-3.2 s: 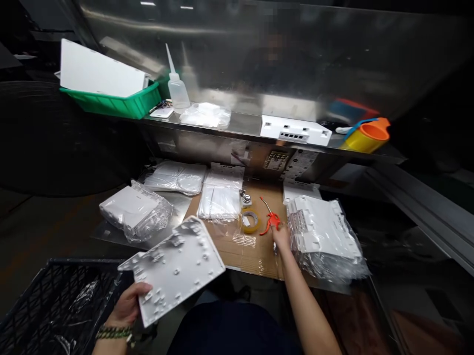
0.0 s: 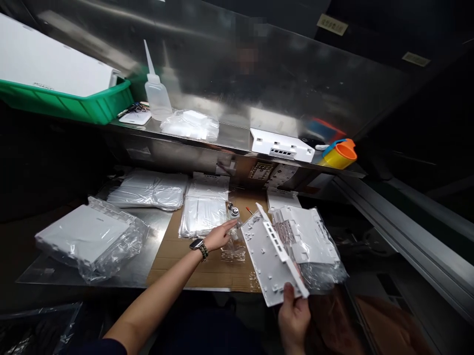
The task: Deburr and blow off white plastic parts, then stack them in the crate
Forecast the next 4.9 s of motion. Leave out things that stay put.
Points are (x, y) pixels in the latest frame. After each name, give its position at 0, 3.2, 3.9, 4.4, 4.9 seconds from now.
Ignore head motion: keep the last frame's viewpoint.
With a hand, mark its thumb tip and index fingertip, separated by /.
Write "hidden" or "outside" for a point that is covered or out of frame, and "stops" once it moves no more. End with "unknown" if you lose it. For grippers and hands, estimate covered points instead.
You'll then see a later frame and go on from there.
white plastic housing cover: hidden outside outside (284, 238) (266, 243)
right hand: (285, 282)/(289, 269) (468, 296)/(450, 282) outside (362, 272)/(358, 255) (318, 250)/(322, 238)

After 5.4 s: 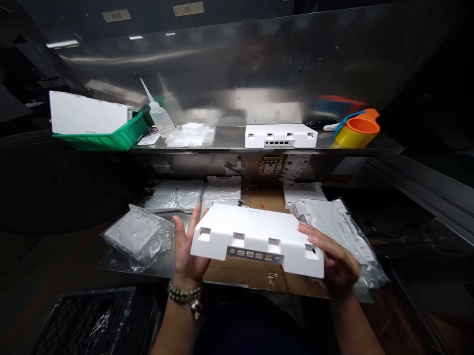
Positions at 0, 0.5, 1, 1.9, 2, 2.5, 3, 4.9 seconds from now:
white plastic housing cover: (258, 238) (243, 232) (233, 236) (232, 242) (230, 243) (231, 262) (230, 236) hidden
left hand: (178, 218)/(209, 209) (171, 221)/(209, 206) (160, 231)/(194, 205) (176, 230)/(203, 212) (173, 229)/(201, 213) (201, 240)/(217, 234) (204, 228)/(211, 218) unknown
right hand: (315, 252)/(312, 243) (310, 253)/(297, 237) (300, 257)/(289, 239) (270, 261)/(261, 239) (272, 265)/(258, 252) (277, 261)/(265, 244) (270, 237)/(270, 225) outside

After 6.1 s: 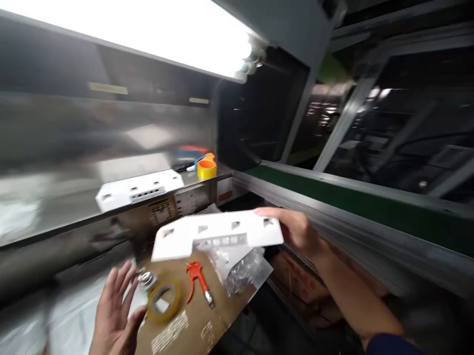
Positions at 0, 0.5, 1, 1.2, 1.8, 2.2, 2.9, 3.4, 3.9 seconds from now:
white plastic housing cover: (218, 234) outside outside outside outside outside outside outside hidden
left hand: (135, 307)/(104, 272) outside unknown
right hand: (272, 224)/(260, 215) (176, 284)/(155, 282) (162, 300)/(148, 291) (172, 302)/(152, 300) (179, 299)/(165, 293) (171, 311)/(158, 305) (172, 299)/(164, 285) (178, 301)/(168, 300) (174, 295)/(173, 294)

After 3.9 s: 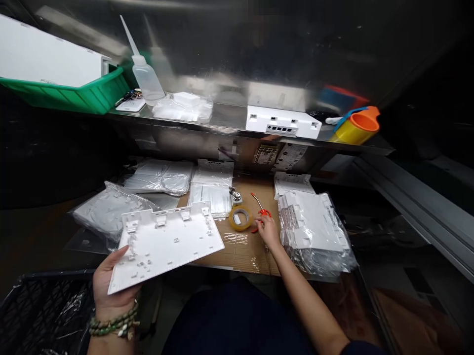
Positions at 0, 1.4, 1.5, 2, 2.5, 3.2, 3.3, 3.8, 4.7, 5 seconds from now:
white plastic housing cover: hidden (183, 214) (187, 209) (185, 214) (187, 213) (175, 219) (175, 220) (173, 230) (187, 242) (199, 244)
small white deburring tool: (237, 219) (195, 225) (171, 249) (189, 252) (184, 254) (241, 219) (241, 220) (250, 209) (244, 193) (217, 215)
right hand: (252, 222)/(250, 220) (193, 224)/(190, 221) (172, 252)/(167, 248) (176, 257)/(173, 255) (176, 256)/(174, 256) (238, 220)/(235, 218) (236, 222)/(233, 219) (243, 207)/(242, 206) (237, 194)/(236, 193) (211, 217)/(207, 214)

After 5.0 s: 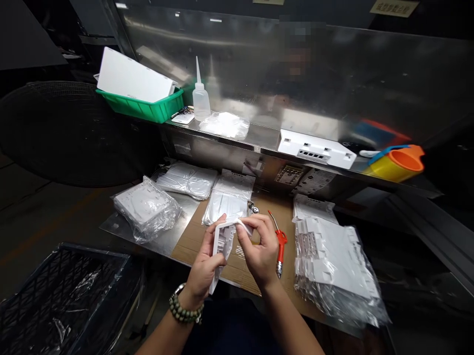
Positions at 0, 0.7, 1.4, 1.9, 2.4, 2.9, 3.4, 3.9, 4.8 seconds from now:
white plastic housing cover: (224, 250) (221, 253) (188, 262) (130, 311) (117, 320) (99, 331) (146, 299) (184, 272) (289, 264)
red air blow gun: (281, 240) (281, 240) (277, 244) (193, 328) (193, 327) (199, 324) (228, 299) (282, 237) (278, 233)
small white deburring tool: (243, 226) (268, 219) (255, 232) (255, 232) (255, 232) (255, 232) (255, 232) (255, 232) hidden
left hand: (227, 259)/(223, 219) (219, 262)/(213, 222) (137, 283)/(158, 244) (113, 327)/(119, 319) unknown
right hand: (242, 227)/(239, 223) (262, 218)/(262, 218) (279, 246)/(282, 247) (210, 317)/(224, 313) (204, 320)/(221, 315) (199, 337)/(215, 322) (219, 314)/(223, 322) (275, 232)/(276, 232) (326, 301)/(313, 281)

